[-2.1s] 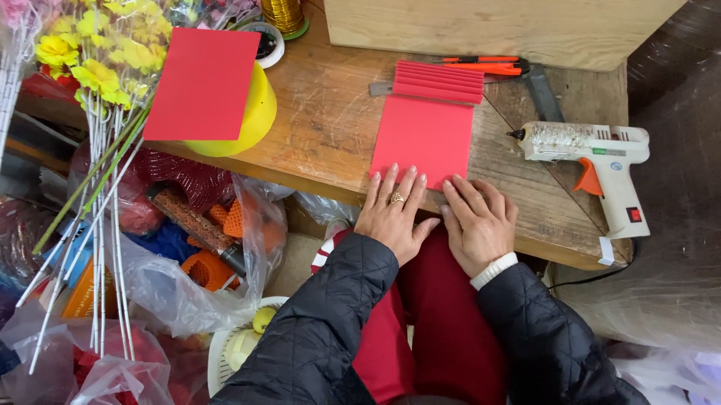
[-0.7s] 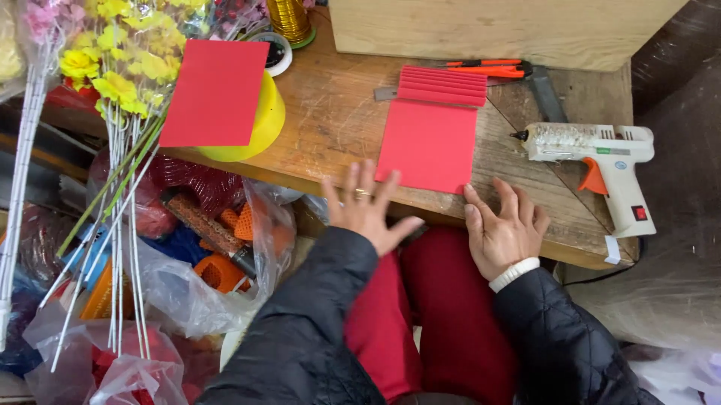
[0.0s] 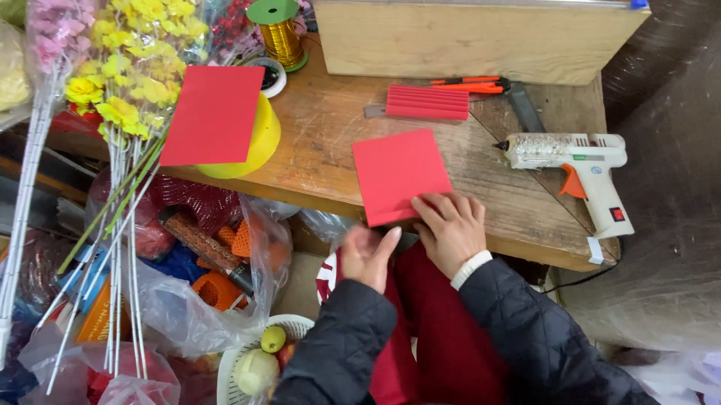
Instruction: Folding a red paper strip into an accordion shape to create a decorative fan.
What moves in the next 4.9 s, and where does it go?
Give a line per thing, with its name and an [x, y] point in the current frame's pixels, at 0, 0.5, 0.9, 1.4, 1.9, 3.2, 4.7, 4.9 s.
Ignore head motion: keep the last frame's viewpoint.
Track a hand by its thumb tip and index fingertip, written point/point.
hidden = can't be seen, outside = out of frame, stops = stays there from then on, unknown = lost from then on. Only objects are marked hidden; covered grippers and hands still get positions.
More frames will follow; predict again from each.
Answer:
red paper sheet: [401, 177] [424, 125] [428, 187] [410, 171] stops
left hand: [403, 233]/[367, 226] [393, 194]/[399, 184] [397, 216]/[398, 214] [406, 213]/[414, 209] [410, 202]/[408, 199] [425, 247]/[413, 202] [375, 242]/[365, 192] [380, 216]/[347, 210]
right hand: [418, 226]/[414, 202] [453, 222]/[459, 196] [415, 241]/[421, 218] [430, 215]/[427, 207] [442, 199]/[442, 193] [425, 233]/[428, 205] [450, 236]/[452, 206] [445, 234]/[444, 207]

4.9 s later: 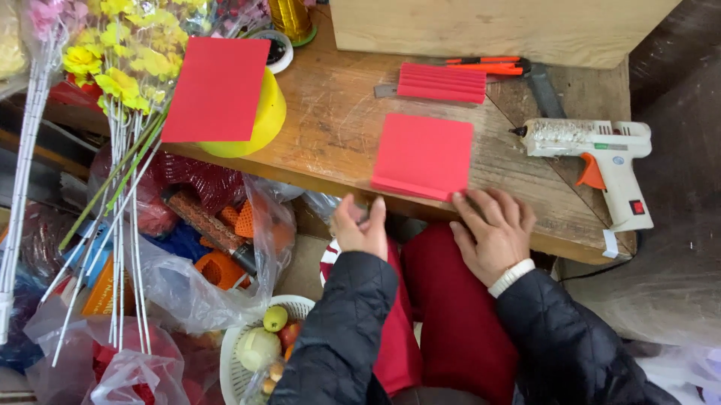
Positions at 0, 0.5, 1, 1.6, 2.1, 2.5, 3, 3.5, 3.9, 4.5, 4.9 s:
red paper sheet: [424, 156] [404, 117] [422, 159] [436, 156] stops
left hand: [387, 204]/[353, 197] [390, 170]/[391, 146] [426, 195]/[434, 189] [418, 188]/[423, 182] [420, 189]/[422, 183] [419, 188]/[421, 182] [442, 220]/[430, 181] [439, 231]/[431, 183] [433, 230]/[430, 185] [430, 235]/[430, 184] [443, 245]/[463, 187]
right hand: [454, 224]/[455, 197] [464, 216]/[469, 186] [458, 201]/[450, 193] [469, 188]/[470, 182] [462, 190]/[455, 183] [453, 200]/[453, 179] [446, 214]/[441, 185] [446, 216]/[440, 184] [442, 223]/[436, 180] [475, 233]/[472, 188] [479, 236]/[476, 188]

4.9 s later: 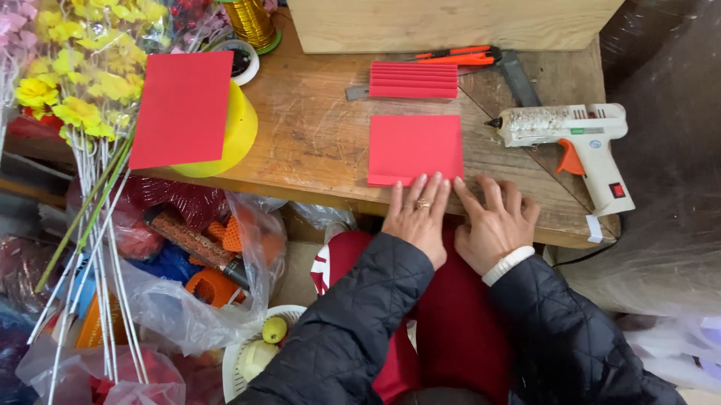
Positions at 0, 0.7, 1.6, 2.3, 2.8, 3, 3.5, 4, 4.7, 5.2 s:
left hand: [432, 244]/[447, 183] [364, 208]/[369, 190] [399, 195]/[408, 182] [401, 188]/[399, 179] [401, 190]/[399, 185] [403, 193]/[399, 188] [424, 236]/[413, 188] [421, 240]/[411, 188] [417, 240]/[411, 186] [426, 247]/[418, 185]
right hand: [467, 232]/[459, 183] [469, 238]/[473, 194] [428, 190]/[420, 182] [439, 185]/[441, 177] [436, 188]/[440, 183] [434, 190]/[439, 186] [456, 214]/[459, 169] [417, 217]/[416, 186] [419, 215]/[417, 186] [454, 214]/[447, 189]

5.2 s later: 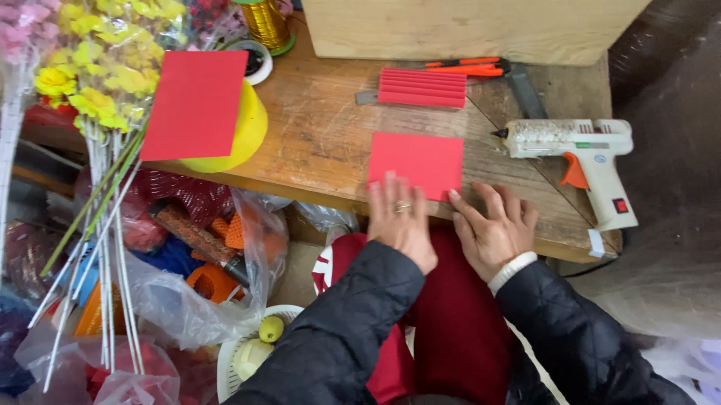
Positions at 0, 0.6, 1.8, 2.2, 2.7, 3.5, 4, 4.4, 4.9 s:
left hand: [427, 251]/[422, 190] [390, 255]/[381, 185] [419, 199]/[429, 185] [409, 186]/[413, 184] [411, 188]/[413, 183] [456, 229]/[436, 181] [462, 242]/[437, 184] [460, 242]/[436, 185] [450, 241]/[438, 186]
right hand: [456, 220]/[450, 196] [459, 219]/[452, 194] [447, 210]/[442, 193] [456, 195]/[454, 186] [461, 187]/[460, 179] [470, 190]/[469, 168] [471, 191]/[471, 170] [468, 190]/[466, 174] [467, 191]/[461, 185]

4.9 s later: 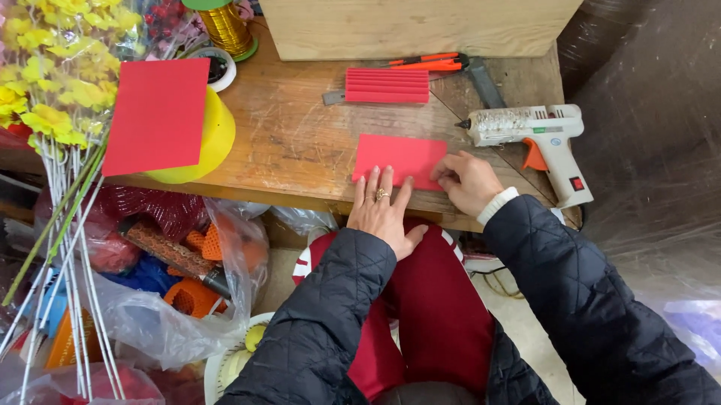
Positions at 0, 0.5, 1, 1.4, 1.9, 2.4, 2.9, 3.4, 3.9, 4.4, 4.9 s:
red paper sheet: [400, 162] [402, 163] [402, 161] [401, 163] [402, 162] [402, 160] [368, 182] [360, 145] [382, 169] stops
left hand: [425, 230]/[410, 178] [423, 231]/[410, 179] [415, 234]/[409, 181] [415, 232]/[408, 183] [420, 238]/[426, 176] [353, 224]/[349, 169] [360, 205]/[332, 217] [370, 176]/[377, 157] [377, 189]/[382, 173] [371, 189]/[370, 178] [373, 189]/[371, 180]
right hand: [438, 182]/[432, 176] [442, 183]/[433, 180] [411, 200]/[415, 178] [441, 209]/[445, 185] [423, 210]/[430, 190] [432, 210]/[429, 184] [404, 224]/[396, 201] [425, 199]/[421, 169] [420, 186]/[419, 179] [413, 176]/[413, 169] [416, 180]/[419, 174]

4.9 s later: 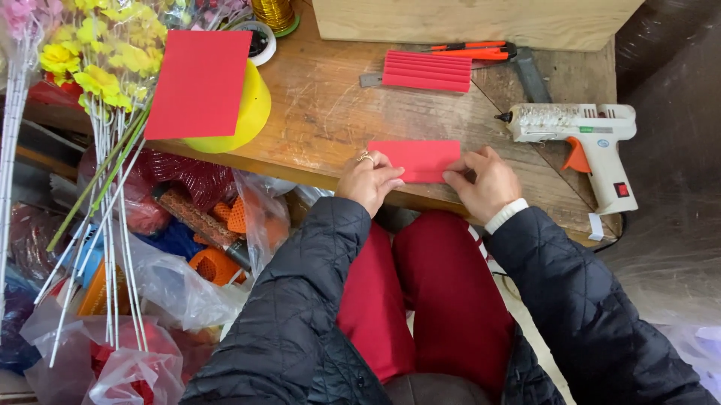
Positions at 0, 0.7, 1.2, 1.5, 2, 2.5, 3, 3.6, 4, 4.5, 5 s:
red paper sheet: [413, 161] [415, 162] [413, 165] [416, 164] [416, 166] [415, 166] [416, 166] [416, 167] [412, 176] [419, 162] [414, 158]
left hand: [403, 182]/[402, 172] [404, 182]/[404, 178] [403, 187]/[403, 177] [440, 213]/[421, 178] [443, 230]/[419, 182] [434, 232]/[418, 183] [459, 225]/[434, 184] [408, 220]/[376, 171] [371, 200]/[373, 185] [422, 199]/[390, 157] [403, 173]/[413, 161]
right hand: [449, 177]/[452, 171] [462, 177]/[454, 167] [463, 182]/[461, 156] [465, 184]/[452, 173] [442, 203]/[437, 178] [424, 203]/[421, 180] [472, 202]/[465, 181] [471, 202]/[466, 180] [454, 225]/[464, 208] [459, 175]/[451, 162] [448, 175]/[446, 163]

